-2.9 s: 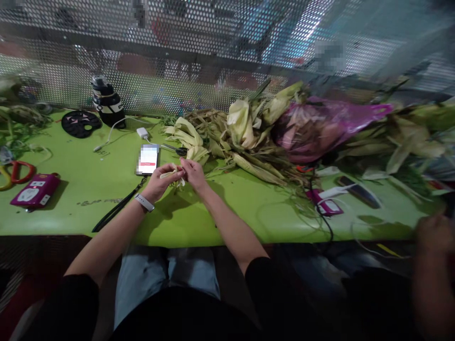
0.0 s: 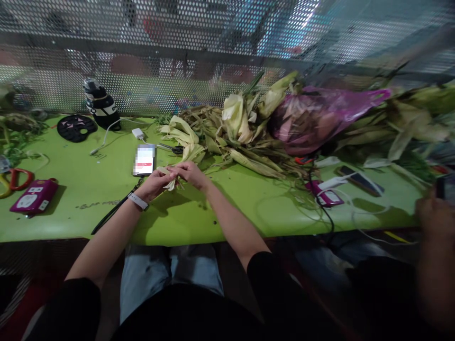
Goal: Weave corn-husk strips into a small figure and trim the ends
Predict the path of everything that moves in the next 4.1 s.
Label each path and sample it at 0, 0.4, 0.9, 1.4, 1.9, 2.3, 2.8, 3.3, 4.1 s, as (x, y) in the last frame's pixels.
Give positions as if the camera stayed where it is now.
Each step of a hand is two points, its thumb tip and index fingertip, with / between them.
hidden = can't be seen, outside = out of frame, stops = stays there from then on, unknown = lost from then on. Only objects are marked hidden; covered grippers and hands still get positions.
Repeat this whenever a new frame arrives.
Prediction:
left hand: (177, 174)/(177, 175) (174, 168)/(176, 171) (173, 171)/(169, 174) (170, 166)/(175, 164) (171, 167)/(168, 167) (173, 170)/(170, 165) (173, 167)/(173, 171) (175, 170)/(174, 175) (169, 164)/(168, 168)
right hand: (169, 169)/(178, 177) (172, 164)/(182, 173) (173, 162)/(180, 174) (176, 157)/(180, 169) (173, 160)/(181, 171) (174, 157)/(181, 169) (172, 159)/(178, 171) (175, 157)/(172, 166) (175, 154)/(177, 170)

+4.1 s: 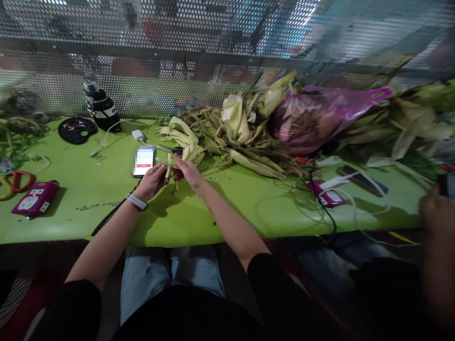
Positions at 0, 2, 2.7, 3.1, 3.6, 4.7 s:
left hand: (168, 165)/(168, 169) (174, 170)/(176, 174) (156, 155)/(173, 164) (167, 165)/(171, 165) (163, 162)/(165, 162) (172, 175)/(160, 186)
right hand: (174, 155)/(176, 171) (175, 159)/(181, 170) (164, 169)/(166, 172) (165, 167)/(168, 168) (161, 174)/(163, 172) unknown

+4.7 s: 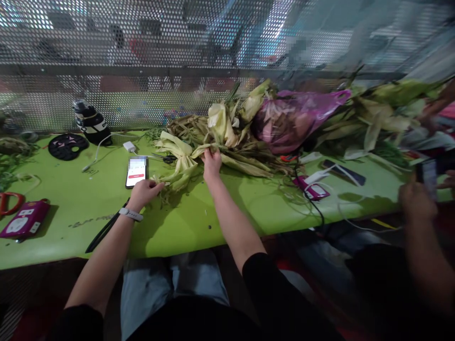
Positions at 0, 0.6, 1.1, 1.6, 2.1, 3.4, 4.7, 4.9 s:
small woven corn-husk figure: (164, 189) (164, 203) stops
long green corn husk: hidden (209, 151) (184, 160) (182, 153) (177, 153) hidden hidden hidden
pale corn-husk leaf: hidden hidden hidden hidden hidden (166, 145) (177, 180) (176, 183)
left hand: (165, 184)/(154, 196) (155, 170)/(153, 181) (180, 168)/(177, 165) (180, 155)/(179, 156) unknown

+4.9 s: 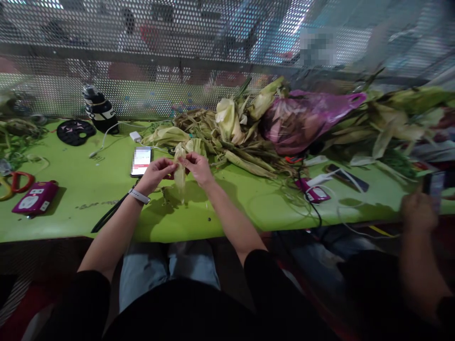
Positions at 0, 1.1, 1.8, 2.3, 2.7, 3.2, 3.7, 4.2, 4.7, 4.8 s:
pale corn-husk leaf: (180, 173) (180, 175) (181, 156) (177, 158) (181, 159) (213, 141) (199, 148) (179, 161) (173, 169) (173, 171)
left hand: (177, 167)/(173, 168) (171, 165)/(169, 165) (161, 159)/(159, 163) (174, 162)/(174, 158) (177, 163)/(175, 170) (151, 143)/(152, 149) (185, 137)/(179, 137) (180, 151)/(178, 156) (170, 152)/(168, 156) (169, 153)/(168, 156)
right hand: (178, 159)/(184, 163) (180, 157)/(182, 162) (192, 149)/(195, 153) (185, 156)/(185, 158) (187, 154)/(188, 157) (216, 139)/(216, 142) (203, 144)/(205, 143) (182, 155)/(184, 157) (173, 164)/(176, 166) (172, 166)/(175, 168)

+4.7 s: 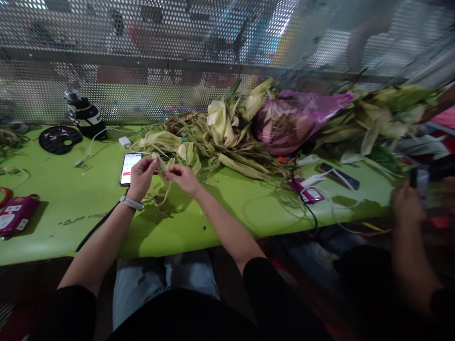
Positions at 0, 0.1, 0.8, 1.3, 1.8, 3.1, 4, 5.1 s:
left hand: (159, 160)/(158, 164) (159, 161)/(158, 164) (160, 161)/(156, 168) (162, 164)/(159, 168) (166, 167)/(163, 170) (168, 170)/(164, 172) (164, 173)/(164, 178) (163, 174)/(163, 176)
right hand: (163, 172)/(167, 174) (162, 174)/(166, 175) (166, 167)/(168, 171) (166, 169)/(170, 172) (168, 167)/(171, 172) (167, 170)/(171, 170) (172, 173)/(171, 173) (196, 156)/(196, 161)

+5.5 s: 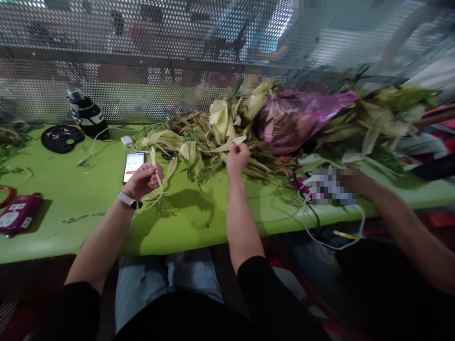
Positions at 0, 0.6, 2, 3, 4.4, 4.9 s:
pale corn-husk leaf: (157, 176) (175, 176) (158, 173) (148, 168) (172, 181) (188, 167)
small black-handled scissors: hidden hidden hidden (168, 158) (183, 159) (206, 152)
left hand: (154, 173)/(152, 179) (171, 164)/(174, 160) (154, 154)/(154, 157) (141, 153)/(145, 156) (180, 180)/(177, 163) (179, 184)/(181, 186)
right hand: (237, 143)/(234, 149) (175, 170)/(179, 169) (160, 184)/(162, 189) (166, 161)/(167, 153) (177, 161)/(184, 154) (200, 147)/(207, 146)

